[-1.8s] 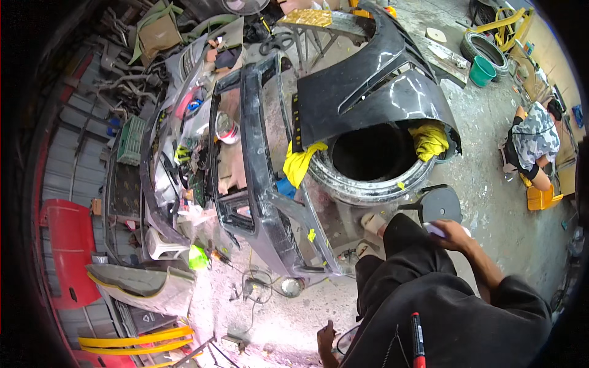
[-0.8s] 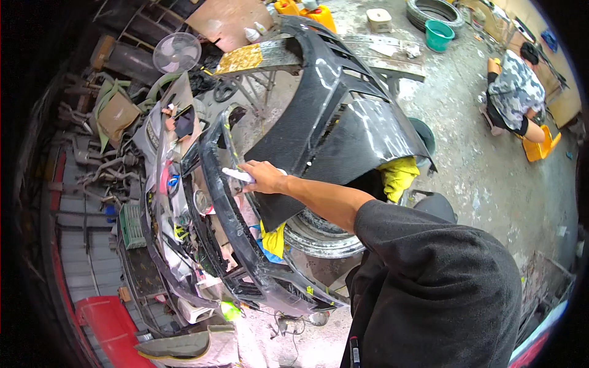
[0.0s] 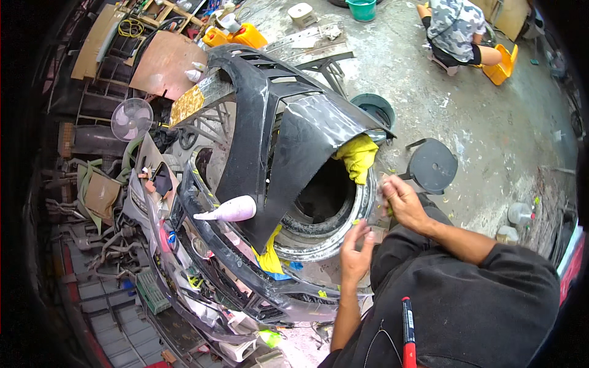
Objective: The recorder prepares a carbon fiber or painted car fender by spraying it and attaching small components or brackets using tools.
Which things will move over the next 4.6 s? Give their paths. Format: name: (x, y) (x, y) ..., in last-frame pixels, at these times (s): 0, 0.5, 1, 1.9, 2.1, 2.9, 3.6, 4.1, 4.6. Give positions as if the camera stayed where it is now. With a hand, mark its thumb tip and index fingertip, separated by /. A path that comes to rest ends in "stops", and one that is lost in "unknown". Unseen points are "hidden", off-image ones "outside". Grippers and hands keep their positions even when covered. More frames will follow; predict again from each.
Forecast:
utility knife with lime green handle: (387, 198) (288, 136) (287, 135) (285, 132) (280, 132) (317, 104) (469, 188) (491, 264) hidden
left hand: (369, 233)/(362, 219) (281, 150)/(276, 148) (283, 148)/(284, 145) (280, 143)/(279, 147) (279, 144)/(278, 145) (290, 141)/(288, 145) (311, 131)/(302, 123) (323, 104)/(320, 101) (339, 109)/(332, 105)
right hand: (383, 186)/(381, 192) (299, 137)/(292, 135) (288, 139)/(288, 141) (303, 126)/(289, 129) (296, 128)/(284, 131) (331, 102)/(317, 99) (470, 189)/(468, 187) (487, 270)/(485, 268) (464, 265)/(461, 265)

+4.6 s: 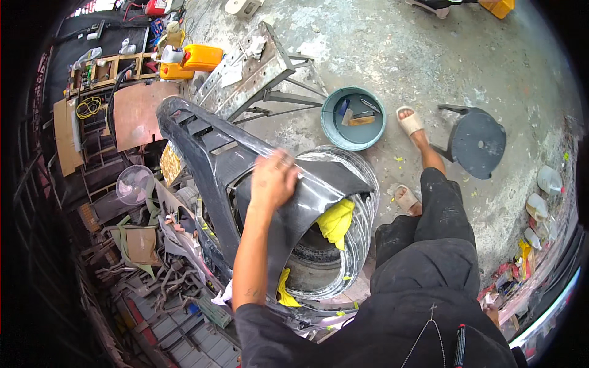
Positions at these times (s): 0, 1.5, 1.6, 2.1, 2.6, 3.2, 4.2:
lilac spray bottle: (224, 294) (224, 294) (224, 294) (224, 294) (256, 303) (248, 293) (327, 138)
utility knife with lime green handle: hidden (540, 187) (539, 185) (532, 135) (546, 160) (531, 126) (491, 21)
left hand: (293, 171)/(285, 163) (283, 174)/(277, 163) (320, 190)/(313, 180) (183, 232)/(177, 237) (235, 303)/(239, 301) (193, 260)/(187, 270) (297, 142)/(298, 148)
right hand: (479, 275)/(477, 272) (537, 181)/(535, 180) (535, 178)/(532, 176) (534, 143)/(531, 139) (543, 161)/(539, 155) (528, 125)/(527, 124) (489, 20)/(489, 24)

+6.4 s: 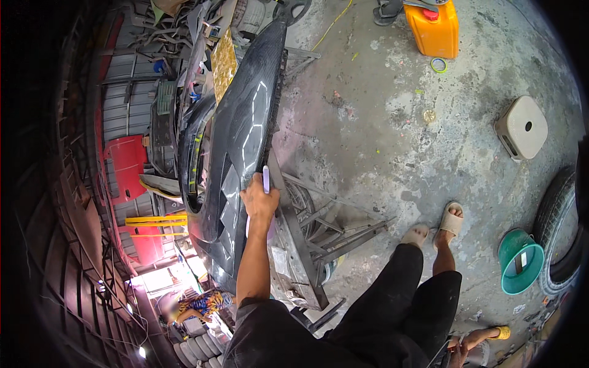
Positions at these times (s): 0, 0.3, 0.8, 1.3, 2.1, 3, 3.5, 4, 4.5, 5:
lilac spray bottle: (268, 198) (289, 205) (322, 133) (341, 97) (334, 104) (225, 28) (226, 9) (221, 52) (223, 49) (208, 123)
carbon fiber car fender: (232, 175) (232, 175) (232, 175) (232, 175) (232, 175) (232, 175) (232, 175) (232, 175) (246, 209) (228, 220)
left hand: (270, 191)/(261, 179) (278, 173)/(272, 168) (302, 125)/(295, 119) (318, 97)/(306, 95) (325, 113)/(318, 110) (230, 14)/(225, 36) outside/(230, 20) outside (294, 36)/(339, 65) (284, 27)/(319, 49)
right hand: (460, 349)/(455, 342) (479, 340)/(473, 335) (506, 313)/(498, 310) (552, 249)/(544, 250) (565, 107)/(560, 106) outside (227, 5)/(219, 16) (221, 50)/(216, 54) (220, 46)/(216, 50) (197, 145)/(203, 146)

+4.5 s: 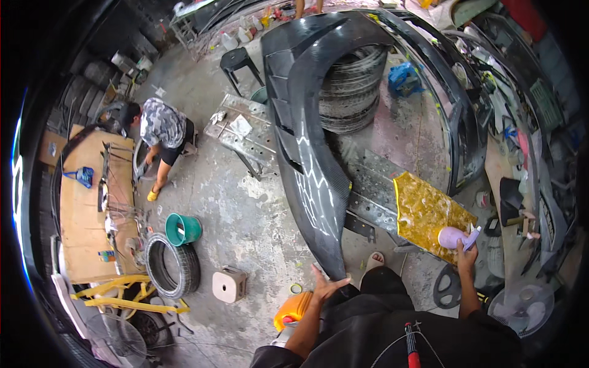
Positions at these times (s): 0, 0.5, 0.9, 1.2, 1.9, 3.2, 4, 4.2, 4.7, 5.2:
lilac spray bottle: (454, 238) (393, 170) (331, 100) (324, 101) (305, 34) (268, 95) (290, 85) (276, 78) (224, 118) (230, 104)
carbon fiber car fender: (299, 124) (291, 107) (292, 85) (276, 77) (163, 43) (276, 15) (343, 52) (344, 66) (344, 66) (356, 75)
left hand: (347, 281)/(312, 267) (340, 290)/(315, 277) (307, 267)/(284, 250) (274, 266)/(254, 245) (125, 171)/(123, 148) (248, 1)/outside (311, 11)/(319, 10) (306, 11)/(318, 3) (254, 66)/(263, 75) (260, 84)/(261, 93)
right hand: (457, 241)/(465, 233) (389, 130)/(385, 133) (314, 72)/(312, 77) (301, 71)/(299, 76) outside (280, 69)/(290, 70) (304, 71)/(316, 78) (282, 69)/(293, 77) (213, 121)/(199, 123) (242, 123)/(236, 127)

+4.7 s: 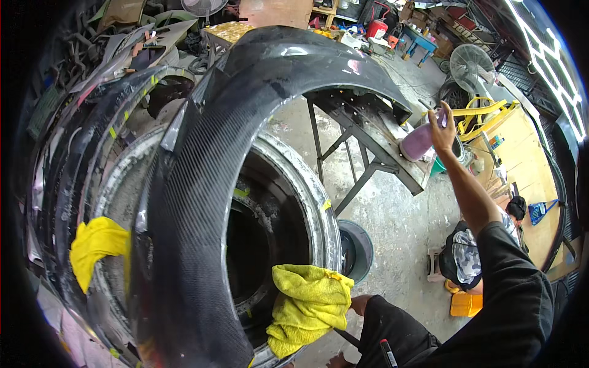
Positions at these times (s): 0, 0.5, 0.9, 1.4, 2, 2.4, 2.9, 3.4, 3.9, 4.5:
carbon fiber car fender: (225, 115) (217, 119) (215, 185) (182, 240) (158, 256) (147, 281) (148, 289) (144, 304) (140, 309) (145, 311)
utility knife with lime green handle: hidden hidden hidden (379, 324) (343, 346) (344, 347) (341, 346) (376, 311) outside outside
left hand: (353, 360)/(337, 348) (346, 330)/(344, 319) (349, 351)/(349, 346) (323, 336)/(324, 333) outside outside outside outside outside outside
right hand: (431, 113)/(443, 102) (397, 107)/(401, 93) (402, 82)/(401, 80) (363, 323)/(350, 326) (348, 350)/(341, 348) (345, 354)/(341, 350) (339, 353)/(335, 347) (381, 313)/(371, 313) outside outside

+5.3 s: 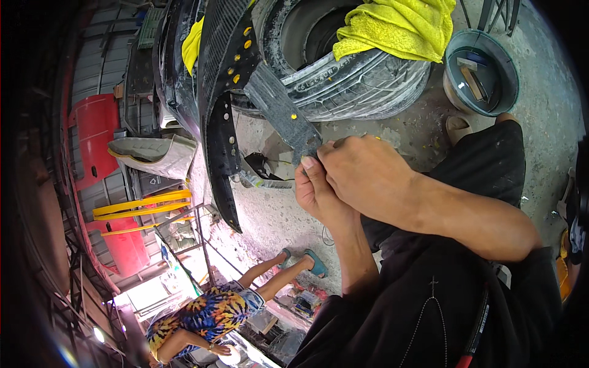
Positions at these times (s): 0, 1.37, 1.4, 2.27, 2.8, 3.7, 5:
carbon fiber car fender: (224, 51) (230, 55) (229, 56) (228, 52) (225, 56) (231, 63) (279, 37)
utility knife with lime green handle: hidden (386, 158) (387, 157) (483, 202) (467, 202) (460, 204) (288, 99)
left hand: (303, 163)/(318, 153) (305, 158)/(321, 156) (305, 157)/(321, 156) (325, 154)/(313, 147) (288, 169)/(290, 150) (297, 140)/(300, 133) (305, 128)/(302, 113)
right hand: (332, 167)/(335, 163) (329, 153)/(339, 165) (329, 153)/(339, 166) (471, 167)/(464, 169) (441, 160)/(435, 167) (437, 172)/(434, 175) (291, 106)/(285, 96)

